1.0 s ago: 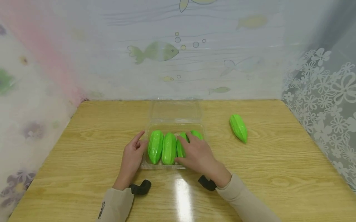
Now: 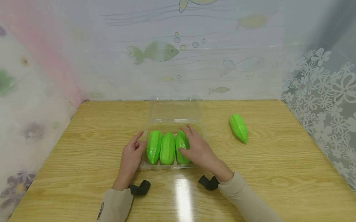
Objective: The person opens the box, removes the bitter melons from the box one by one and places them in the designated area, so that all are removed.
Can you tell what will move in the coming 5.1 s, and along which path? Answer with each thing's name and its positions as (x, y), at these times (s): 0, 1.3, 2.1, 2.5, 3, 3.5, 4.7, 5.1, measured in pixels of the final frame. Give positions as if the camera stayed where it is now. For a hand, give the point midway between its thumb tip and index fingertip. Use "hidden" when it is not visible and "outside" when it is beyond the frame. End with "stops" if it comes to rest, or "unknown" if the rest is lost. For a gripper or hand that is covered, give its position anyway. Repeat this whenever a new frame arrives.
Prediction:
green bitter melon: (182, 147) (182, 145) (184, 137) (188, 133) (194, 126) (206, 118) (236, 112) (244, 113)
right hand: (178, 138) (177, 145) (180, 140) (184, 133) (190, 123) (206, 113) (239, 106) (247, 106)

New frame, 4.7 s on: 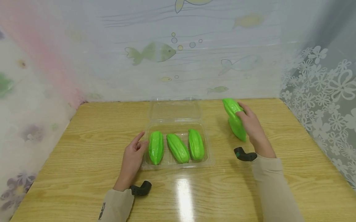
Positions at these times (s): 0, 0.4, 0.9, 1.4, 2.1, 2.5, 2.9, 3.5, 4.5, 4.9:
green bitter melon: (234, 111) (242, 112) (248, 115) (251, 122) (249, 126) stops
right hand: (237, 105) (245, 105) (250, 109) (253, 115) (250, 120) unknown

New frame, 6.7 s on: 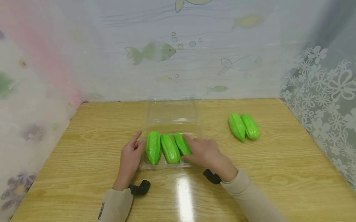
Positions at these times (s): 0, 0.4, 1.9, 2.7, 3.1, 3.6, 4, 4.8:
green bitter melon: (183, 144) (182, 141) (210, 118) (221, 117) (222, 120) (223, 122) (223, 124) (224, 126)
green bitter melon: (237, 127) (237, 127) (237, 127) (237, 127) (237, 127) (237, 127) (235, 117) (238, 119)
right hand: (181, 147) (184, 142) (210, 116) (222, 115) (222, 117) (223, 119) stops

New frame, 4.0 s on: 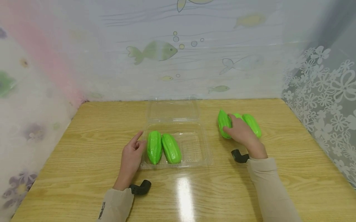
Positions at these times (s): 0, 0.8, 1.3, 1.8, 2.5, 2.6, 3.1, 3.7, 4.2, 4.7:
green bitter melon: (238, 117) (241, 120) (242, 119) (242, 126) stops
right hand: (225, 120) (223, 121) (225, 122) (227, 122) (228, 119) (228, 118) (222, 117) (204, 120) (191, 124) (177, 135)

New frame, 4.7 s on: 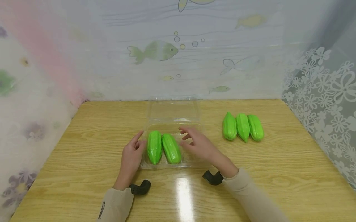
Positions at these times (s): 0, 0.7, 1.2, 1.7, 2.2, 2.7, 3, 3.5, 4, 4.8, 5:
green bitter melon: (171, 149) (171, 149) (171, 149) (174, 150) (175, 148) (173, 137) (178, 131) (204, 131) (218, 124) (219, 129) (219, 130)
left hand: (143, 135) (143, 135) (143, 136) (143, 139) (143, 139) (143, 134) (143, 134) (146, 151) stops
right hand: (177, 135) (168, 147) (166, 152) (170, 153) (172, 153) (170, 143) (175, 138) (200, 138) (213, 129) (215, 131) (215, 132)

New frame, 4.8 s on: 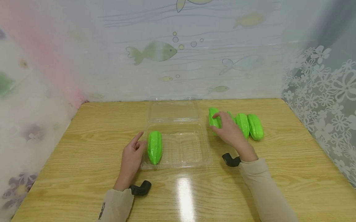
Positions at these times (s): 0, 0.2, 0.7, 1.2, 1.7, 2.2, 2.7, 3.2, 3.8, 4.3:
green bitter melon: (230, 120) (230, 120) (234, 120) (237, 120) stops
green bitter melon: (215, 120) (214, 122) (218, 122) (221, 122) (222, 123) (223, 123) (220, 122) (223, 124) stops
green bitter melon: (243, 125) (243, 125) (246, 126) (249, 126) stops
right hand: (210, 122) (210, 124) (213, 125) (215, 125) (217, 126) (218, 126) (216, 127) (218, 125) (217, 117) (200, 124)

